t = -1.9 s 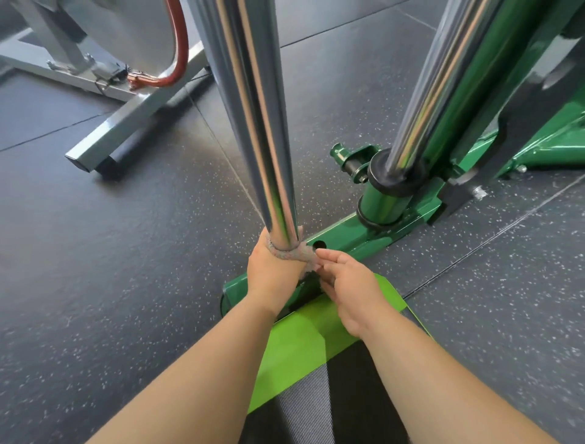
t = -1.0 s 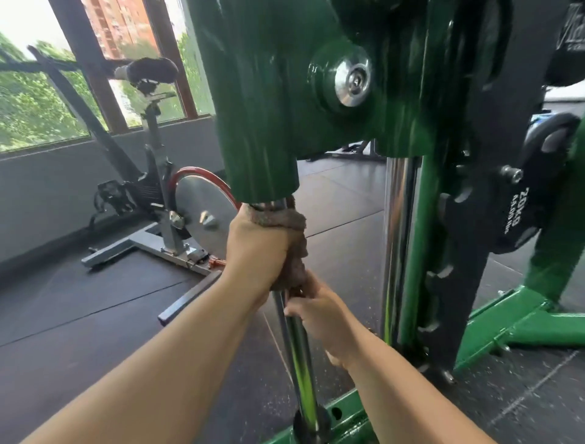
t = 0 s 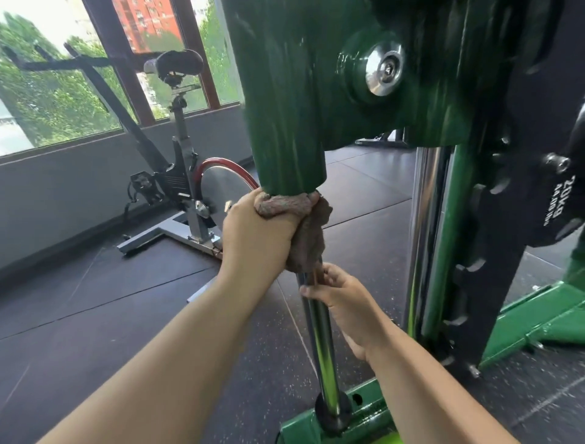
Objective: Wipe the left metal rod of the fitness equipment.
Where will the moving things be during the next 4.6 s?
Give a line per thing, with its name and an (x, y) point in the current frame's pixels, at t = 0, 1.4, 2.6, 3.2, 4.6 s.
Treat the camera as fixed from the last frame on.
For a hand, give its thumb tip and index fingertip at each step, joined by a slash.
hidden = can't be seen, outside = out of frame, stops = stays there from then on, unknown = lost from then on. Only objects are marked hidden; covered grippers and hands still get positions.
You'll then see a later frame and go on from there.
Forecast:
small grey-pink cloth: (302, 229) (306, 260) (316, 321) (312, 337) (347, 399)
left hand: (316, 190)/(303, 199) (289, 270)/(294, 256) (308, 327)/(308, 303) (310, 358)/(319, 345) (300, 419)/(318, 394)
right hand: (299, 290)/(298, 273) (289, 241)/(286, 240) (327, 274)/(323, 282) (332, 316)/(311, 329) (353, 424)/(338, 403)

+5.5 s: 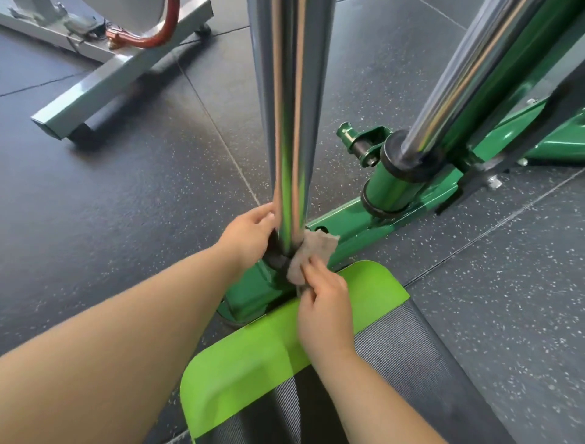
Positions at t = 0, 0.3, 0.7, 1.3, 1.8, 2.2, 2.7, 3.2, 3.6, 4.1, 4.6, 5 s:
small grey-pink cloth: (313, 254) (337, 227) (312, 270) (313, 265) (304, 280) (318, 270) (315, 266) (319, 253) (313, 264) (285, 280) (261, 258) (295, 301)
black rubber ring: (282, 254) (282, 254) (282, 254) (282, 254) (282, 254) (297, 249) (293, 246) (290, 227) (291, 239) (290, 244) (290, 245) (290, 249)
left hand: (268, 221)/(286, 220) (263, 250)/(264, 244) (267, 251)/(268, 233) (252, 249)/(267, 243) (260, 253)/(267, 236) (309, 269)/(301, 232) (291, 269)/(296, 225) (303, 258)/(295, 215) (281, 269)/(297, 218) (291, 291)/(288, 264) (269, 225)/(268, 219) (273, 299)/(281, 297)
right hand: (312, 294)/(300, 263) (337, 252)/(336, 214) (331, 289)/(313, 257) (334, 278)/(323, 242) (319, 307)/(300, 276) (325, 274)/(317, 245) (322, 272)/(316, 241) (319, 289)/(296, 256) (302, 291)/(294, 268) (312, 284)/(302, 259) (309, 255)/(310, 255) (291, 273)/(292, 270)

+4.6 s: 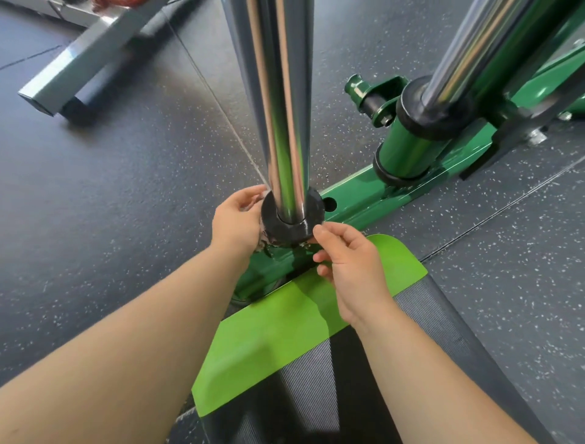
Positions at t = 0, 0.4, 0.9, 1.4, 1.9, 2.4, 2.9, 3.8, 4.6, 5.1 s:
small grey-pink cloth: (263, 233) (300, 279) (371, 183) (339, 193) (374, 211) (361, 212) (328, 179) (353, 224) (255, 259) (244, 233)
left hand: (271, 197)/(270, 191) (277, 277)/(285, 275) (305, 262)/(281, 205) (297, 254)/(282, 210) (302, 250)/(281, 199) (302, 250)/(283, 199) (304, 249)/(278, 194) (274, 258)/(266, 210) (230, 238)/(228, 231) (232, 246)/(249, 230)
right hand: (314, 230)/(316, 229) (295, 250)/(295, 246) (355, 211)/(335, 196) (330, 225)/(311, 197) (380, 212)/(389, 197) (370, 208)/(374, 202) (343, 172)/(334, 172) (346, 239)/(348, 228) (333, 254)/(332, 238) (311, 254)/(316, 218)

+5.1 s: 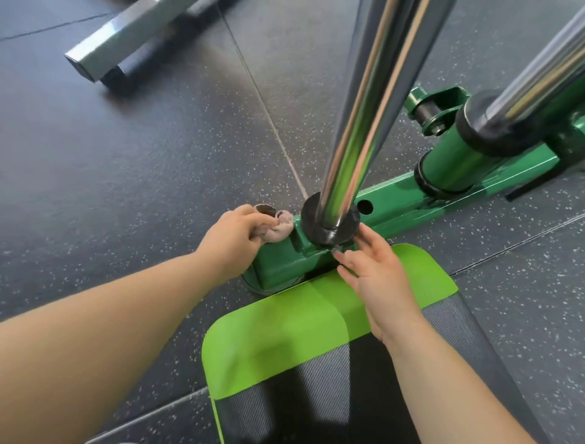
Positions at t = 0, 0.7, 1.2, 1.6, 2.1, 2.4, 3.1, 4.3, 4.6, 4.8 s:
small grey-pink cloth: (274, 224) (285, 263) (280, 247) (296, 234) (276, 246) (300, 288) (395, 227) (264, 208) (275, 217) (240, 231)
left hand: (262, 235)/(279, 222) (276, 279)/(286, 287) (280, 281)/(273, 284) (291, 210)/(305, 205) (266, 265)/(274, 232) (302, 290)/(301, 244) (298, 265)/(299, 214) (249, 211)/(265, 186) (253, 218)/(282, 214) (230, 249)/(240, 238)
right hand: (343, 254)/(352, 220) (329, 257)/(346, 221) (333, 257)/(346, 223) (336, 257)/(346, 222) (344, 260)/(346, 249) (294, 268)/(282, 273) (400, 233)/(410, 222) (325, 265)/(326, 252) (287, 262)/(323, 241) (283, 263)/(328, 243)

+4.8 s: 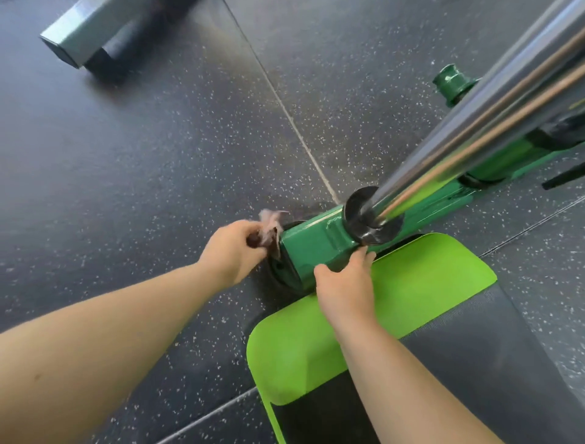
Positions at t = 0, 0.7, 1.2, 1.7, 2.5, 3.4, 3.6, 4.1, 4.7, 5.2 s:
small grey-pink cloth: (270, 231) (281, 286) (403, 265) (431, 189) (393, 193) (422, 220) (436, 212) (384, 258) (428, 270) hidden
left hand: (261, 251)/(270, 238) (283, 302)/(288, 282) (389, 251)/(382, 227) (447, 193)/(436, 174) (422, 213)/(421, 197) (394, 238)/(363, 198) (394, 238)/(362, 201) (373, 253)/(363, 201) (433, 255)/(402, 264) unknown
right hand: (324, 264)/(365, 239) (335, 269)/(359, 242) (402, 268)/(406, 252) (447, 198)/(429, 174) (403, 180)/(395, 170) (428, 226)/(434, 216) (458, 212)/(460, 204) (394, 260)/(395, 248) (425, 284)/(435, 255) unknown

